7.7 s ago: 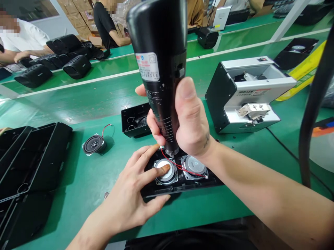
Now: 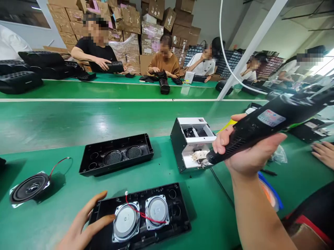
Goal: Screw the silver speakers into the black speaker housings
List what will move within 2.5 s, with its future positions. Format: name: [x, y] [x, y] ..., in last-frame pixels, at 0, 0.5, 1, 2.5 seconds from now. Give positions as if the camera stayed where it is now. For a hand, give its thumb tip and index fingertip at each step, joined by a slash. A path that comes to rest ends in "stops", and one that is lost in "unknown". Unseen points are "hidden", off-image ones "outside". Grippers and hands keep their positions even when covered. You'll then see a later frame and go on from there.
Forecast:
black electric screwdriver: [258, 127] hidden hidden [102, 193]

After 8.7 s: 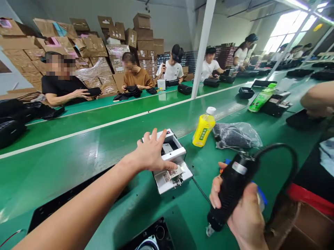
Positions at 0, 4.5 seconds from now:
black electric screwdriver: [231, 191] [211, 162]
white and black screw feeder machine: [170, 161] [163, 148]
left hand: [176, 170]/[164, 131] [163, 135]/[161, 127]
right hand: [252, 178]/[220, 165] [155, 212]/[147, 198]

